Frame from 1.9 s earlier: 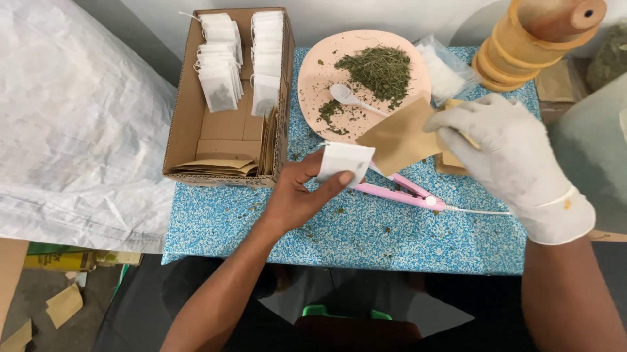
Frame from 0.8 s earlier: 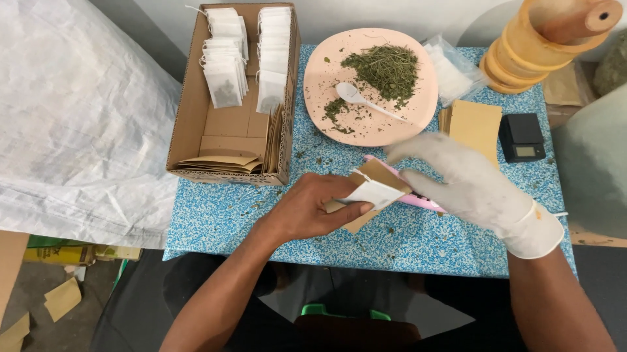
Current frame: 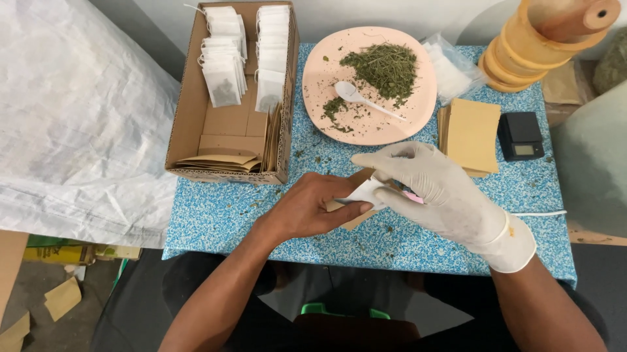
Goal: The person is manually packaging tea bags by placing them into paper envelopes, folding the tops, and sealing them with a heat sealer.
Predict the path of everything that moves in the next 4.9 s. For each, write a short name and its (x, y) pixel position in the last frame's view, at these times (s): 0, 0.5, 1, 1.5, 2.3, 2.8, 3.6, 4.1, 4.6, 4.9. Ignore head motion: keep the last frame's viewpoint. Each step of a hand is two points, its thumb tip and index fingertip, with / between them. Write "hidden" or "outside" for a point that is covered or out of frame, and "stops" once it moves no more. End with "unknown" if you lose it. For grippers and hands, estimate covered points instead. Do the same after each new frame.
white tea bag: (366, 193) (359, 188) (417, 155) (391, 164) hidden hidden (379, 229) (379, 236) hidden hidden
brown paper envelope: (355, 200) (357, 202) (357, 181) (354, 181) (352, 201) (355, 200) (363, 210) (367, 213) (367, 198) (369, 201)
left hand: (365, 210)/(376, 198) (363, 205)/(376, 182) (356, 195)/(361, 191) (351, 192)/(352, 189) (355, 185)/(348, 193) (348, 183)/(340, 196) (362, 195)/(344, 211) (371, 203)/(352, 216) (384, 239)/(385, 164) (384, 238)/(384, 168)
right hand: (375, 191)/(355, 162) (374, 192)/(356, 189) (465, 149)/(432, 155) (384, 181)/(384, 172) (350, 197)/(353, 209) (368, 184)/(366, 193) (363, 206)/(370, 209) (364, 201)/(361, 213) (374, 189)/(359, 185) (365, 195)/(360, 194)

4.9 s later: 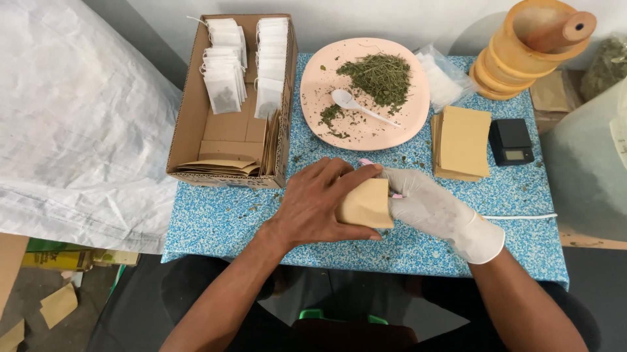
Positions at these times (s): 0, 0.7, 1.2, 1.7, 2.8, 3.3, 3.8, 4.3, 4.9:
white tea bag: hidden hidden (410, 153) (401, 172) (375, 165) (372, 169) (374, 166) (371, 168) (366, 172)
brown paper envelope: (365, 203) (368, 207) (357, 187) (359, 190) (352, 179) (347, 177) (346, 173) (343, 173) (341, 174)
left hand: (380, 239)/(379, 171) (378, 224)/(382, 176) (371, 209)/(355, 165) (375, 213)/(354, 167) (375, 203)/(343, 155) (371, 195)/(336, 150) (369, 189)/(335, 148) (369, 189)/(335, 151) (353, 184)/(336, 158)
right hand: (362, 197)/(357, 197) (369, 203)/(354, 194) (406, 164)/(405, 161) (414, 177)/(407, 170) (388, 175)/(369, 164) (373, 174)/(374, 167) (378, 171)/(378, 158) (371, 175)/(367, 161) (358, 182)/(352, 169)

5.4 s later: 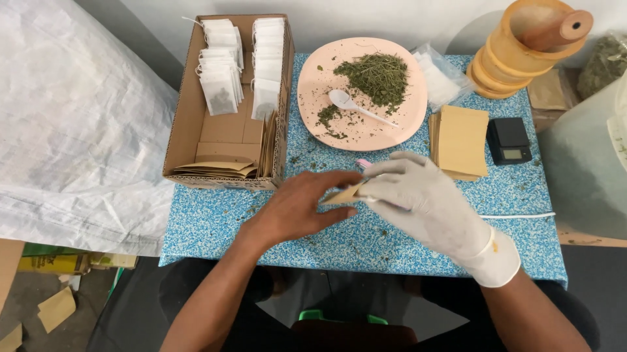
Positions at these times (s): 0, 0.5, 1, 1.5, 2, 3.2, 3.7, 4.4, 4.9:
brown paper envelope: (342, 196) (339, 205) (339, 206) (345, 207) (349, 203) (352, 207) (351, 203) (354, 202) (363, 203)
left hand: (350, 214)/(362, 185) (348, 218)/(370, 192) (334, 215)/(367, 184) (332, 215)/(369, 188) (339, 208)/(368, 184) (337, 218)/(367, 185) (334, 210)/(366, 185) (338, 210)/(366, 177) (354, 217)/(375, 186)
right hand: (368, 198)/(360, 199) (352, 215)/(341, 215) (353, 212)/(364, 220) (357, 215)/(374, 222) (375, 207)/(369, 208) (368, 217)/(370, 210) (361, 217)/(351, 198) (363, 216)/(363, 205) (371, 229)/(389, 216)

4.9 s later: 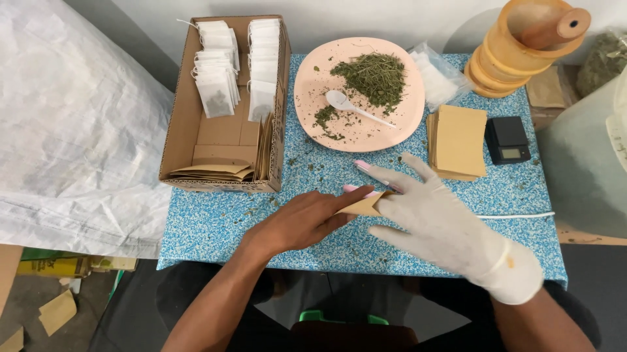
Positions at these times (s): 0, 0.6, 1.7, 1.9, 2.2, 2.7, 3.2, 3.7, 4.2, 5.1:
brown paper envelope: (361, 204) (352, 180) (349, 193) (350, 194) (354, 196) (347, 216) (330, 201) (332, 209) (340, 216) (356, 165)
left hand: (351, 218)/(373, 187) (354, 201)/(374, 188) (359, 207)/(365, 165) (363, 209)/(359, 148) (365, 215)/(358, 149) (357, 222)/(374, 165) (360, 226)/(357, 150) (358, 230)/(365, 182) (332, 229)/(365, 158) (352, 192)/(357, 183)
right hand: (369, 231)/(386, 218) (377, 198)/(375, 181) (364, 194)/(351, 188) (357, 194)/(343, 178) (372, 188)/(349, 171) (364, 202)/(344, 186) (371, 192)/(368, 170) (360, 196)/(350, 183) (355, 209)/(368, 218) (344, 184)/(366, 201)

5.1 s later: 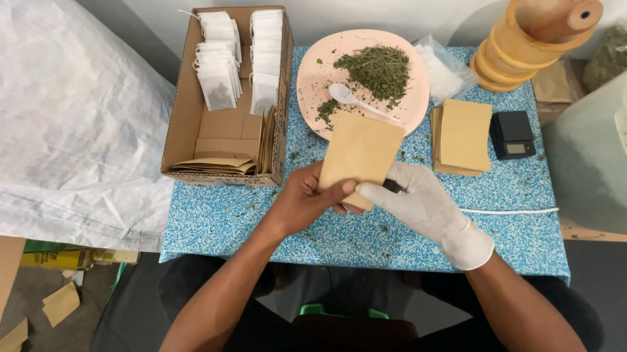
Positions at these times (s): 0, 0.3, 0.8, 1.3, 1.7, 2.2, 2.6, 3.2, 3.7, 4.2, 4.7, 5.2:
brown paper envelope: (360, 159) (360, 173) (363, 189) (360, 206) (357, 201) (348, 170) (348, 168) (350, 173) (356, 184) (358, 187) (357, 192) (349, 191)
pink heat sealer: (384, 186) (384, 186) (384, 186) (384, 186) (384, 186) (384, 186) (394, 190) (429, 177) (386, 167) (392, 166) (378, 171) (360, 179)
left hand: (355, 187)/(360, 178) (351, 195)/(357, 195) (350, 200)/(354, 201) (344, 187)/(346, 190) (330, 169)/(341, 182) (344, 175)/(351, 165) (344, 175)/(348, 164) (341, 178)/(320, 197) (347, 186)/(356, 171) (351, 187)/(359, 178) (347, 192)/(353, 159) (344, 203)/(363, 180)
right hand: (347, 178)/(369, 196) (358, 183)/(392, 206) (368, 182)/(391, 208) (363, 176)/(367, 187) (369, 173)/(370, 189) (388, 179)/(406, 156) (391, 209)/(399, 173) (431, 208)/(430, 145) (389, 196)/(385, 152) (387, 192)/(381, 160) (378, 197)/(376, 174) (363, 205)/(365, 178)

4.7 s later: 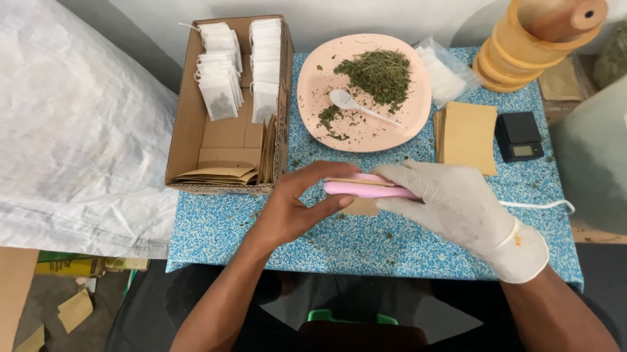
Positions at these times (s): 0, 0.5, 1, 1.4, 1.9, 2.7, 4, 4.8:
brown paper envelope: (360, 200) (351, 200) (365, 199) (355, 211) (356, 209) (356, 220) (362, 202) (349, 204)
pink heat sealer: (374, 187) (362, 196) (368, 194) (376, 186) (381, 187) (372, 203) (374, 195) (366, 201)
left hand: (349, 201)/(354, 168) (345, 213)/(364, 190) (345, 210)/(355, 193) (348, 207)/(350, 155) (347, 206)/(351, 156) (351, 214)/(365, 190) (341, 206)/(348, 190) (361, 217)/(380, 206)
right hand: (381, 204)/(379, 180) (366, 212)/(368, 185) (364, 207)/(375, 187) (385, 205)/(379, 176) (390, 207)/(379, 173) (374, 216)/(381, 203) (376, 211)/(378, 183) (370, 210)/(376, 193)

